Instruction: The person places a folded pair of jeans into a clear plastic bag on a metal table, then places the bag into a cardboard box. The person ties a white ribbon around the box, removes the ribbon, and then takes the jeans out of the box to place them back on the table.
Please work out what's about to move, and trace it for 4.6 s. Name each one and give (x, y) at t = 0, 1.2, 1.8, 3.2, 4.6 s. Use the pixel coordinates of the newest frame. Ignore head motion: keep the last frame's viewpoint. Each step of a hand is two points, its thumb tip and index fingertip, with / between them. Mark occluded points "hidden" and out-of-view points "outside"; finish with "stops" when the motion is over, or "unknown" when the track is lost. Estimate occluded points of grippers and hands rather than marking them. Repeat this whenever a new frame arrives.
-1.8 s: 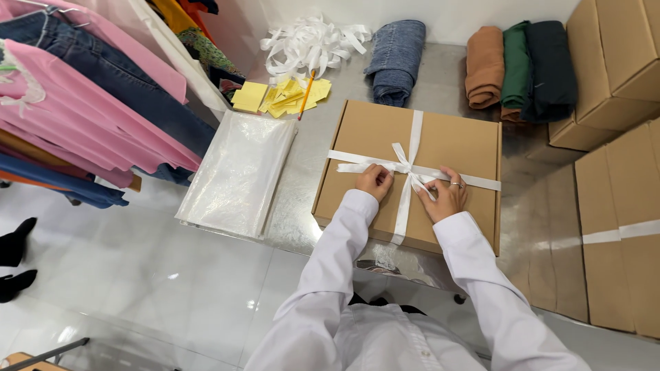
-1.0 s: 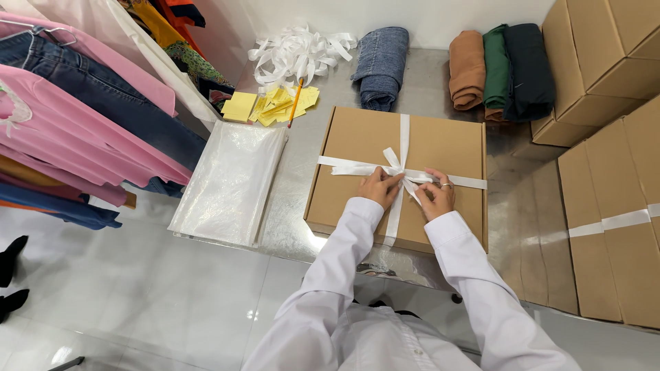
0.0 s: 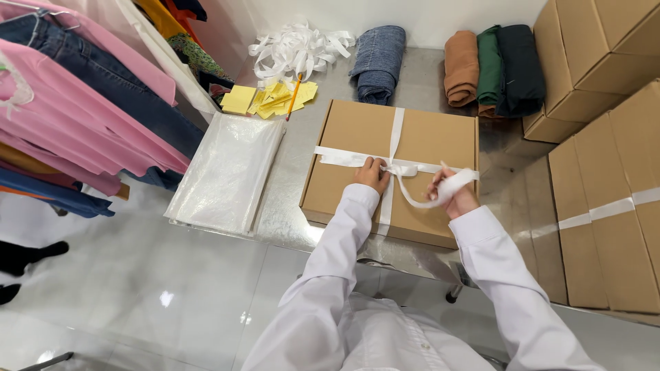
white ribbon: (393, 168) (394, 160) (406, 155) (409, 175) (405, 184)
left hand: (389, 174)/(385, 164) (390, 162)/(382, 156) (405, 136)/(406, 144) (396, 146)/(398, 154) (342, 150)/(334, 157)
right hand: (442, 168)/(434, 176) (412, 167)/(411, 162) (419, 152)/(419, 149) (425, 178)/(424, 168) (457, 173)/(463, 177)

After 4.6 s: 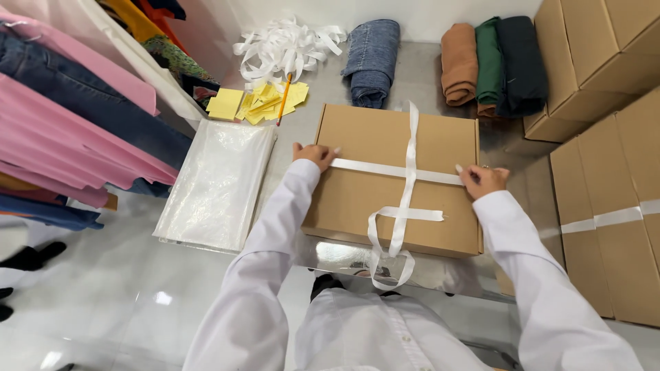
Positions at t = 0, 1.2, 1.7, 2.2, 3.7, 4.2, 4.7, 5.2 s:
white ribbon: (406, 185) (394, 244) (391, 250) (385, 262) (388, 268) (378, 268) (377, 263) (372, 272)
left hand: (340, 153)/(331, 160) (302, 231)/(292, 248) (354, 255)/(339, 253) (389, 266)/(377, 272) (385, 242)/(384, 243) (371, 254)/(372, 251) (377, 255)/(376, 263) (379, 247)/(372, 251)
right hand: (459, 173)/(465, 176) (480, 239)/(477, 256) (416, 264)/(419, 266) (367, 284)/(368, 288) (384, 261)/(379, 258) (369, 264)/(372, 246) (384, 265)/(377, 248) (380, 280)/(380, 282)

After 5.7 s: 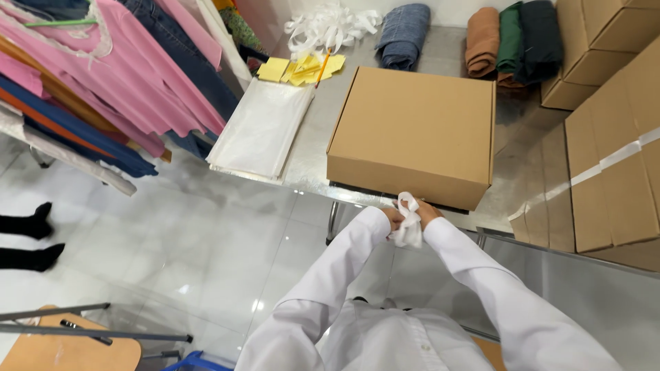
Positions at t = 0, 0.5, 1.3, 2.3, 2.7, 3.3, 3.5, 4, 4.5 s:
white ribbon: (407, 222) (384, 234) (376, 181) (324, 80) (319, 64) (332, 45) outside hidden hidden
left hand: (403, 230)/(405, 234) (396, 205)/(389, 208) (342, 160)/(346, 156) (311, 59)/(321, 58) (317, 52)/(313, 53) (312, 47)/(316, 49) (301, 41)/(307, 44) (295, 48)/(302, 50) (291, 75)/(297, 77)
right hand: (410, 223)/(404, 207) (379, 231)/(373, 223) (366, 165)/(364, 156) (327, 86)/(330, 80) (323, 39)/(319, 58) (327, 42)/(337, 38) (338, 19)/(338, 2) (340, 33)/(341, 22) (359, 79)/(355, 68)

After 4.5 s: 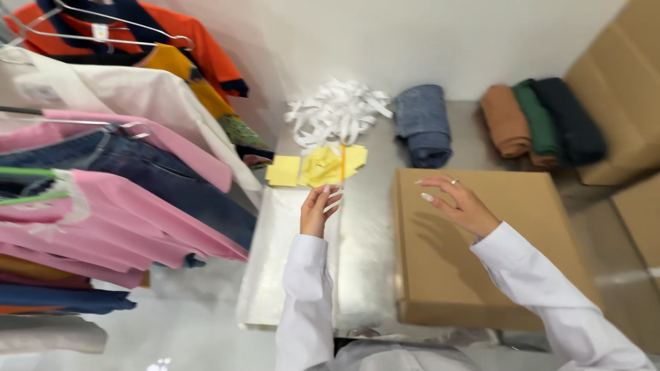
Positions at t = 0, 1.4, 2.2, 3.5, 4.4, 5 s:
brown cardboard box with hinged lid: (490, 247) (498, 256) (546, 267) (481, 196) (489, 198) (489, 198)
left hand: (327, 188)/(331, 186) (408, 285)/(385, 289) (390, 207)/(390, 208) (393, 152)/(381, 147) (413, 238)/(398, 229) (412, 238)/(401, 230)
right hand: (430, 198)/(419, 183) (573, 309)/(590, 306) outside (538, 163)/(527, 157) (498, 243)/(516, 226) (524, 228)/(520, 242)

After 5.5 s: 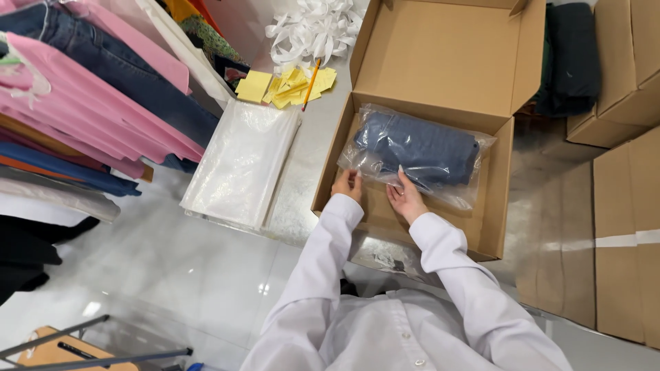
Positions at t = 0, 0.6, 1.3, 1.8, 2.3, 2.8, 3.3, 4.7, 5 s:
brown cardboard box with hinged lid: (428, 134) (428, 134) (428, 134) (428, 134) (428, 134) (428, 134) (443, 133) (441, 135) (439, 149)
folded jeans in clear plastic bag: (418, 153) (413, 151) (612, 235) (593, 236) (588, 219) (620, 220) stops
left hand: (360, 174)/(358, 172) (375, 173)/(377, 176) (497, 188)/(495, 190) (517, 198)/(514, 199) (494, 194)/(493, 196) (481, 190)/(480, 193) (366, 133)/(366, 136) (365, 114)/(352, 78) (372, 118)/(346, 93)
right hand: (399, 168)/(397, 176) (441, 133)/(429, 145) outside outside/(659, 205) (650, 198)/(642, 194) (538, 200)/(544, 196) (501, 147)/(513, 135) (537, 129)/(556, 119) (549, 134)/(584, 109)

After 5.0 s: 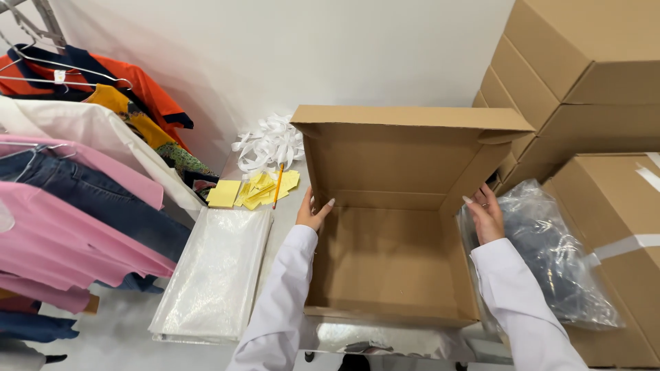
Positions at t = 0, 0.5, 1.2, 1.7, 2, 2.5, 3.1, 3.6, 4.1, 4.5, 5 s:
brown cardboard box with hinged lid: (394, 218) (395, 255) (387, 255) (387, 258) (388, 257) (390, 256) (391, 256) (395, 259) (398, 255) (398, 258) (396, 243)
left hand: (337, 202)/(311, 186) (321, 246)/(299, 219) (302, 322)/(307, 301) (302, 337)/(314, 307) (303, 334)/(314, 304) (305, 331)/(314, 300) (308, 330)/(313, 299) (309, 332)/(302, 296) (314, 326)/(310, 293) (333, 337)/(313, 282) (330, 310)/(324, 278)
right hand: (465, 196)/(479, 177) (508, 236)/(514, 213) (476, 343)/(465, 302) (479, 346)/(463, 306) (479, 343)/(465, 307) (477, 342)/(465, 307) (476, 344)/(466, 308) (481, 346)/(470, 309) (479, 349)/(471, 308) (497, 336)/(472, 304) (457, 327)/(468, 298)

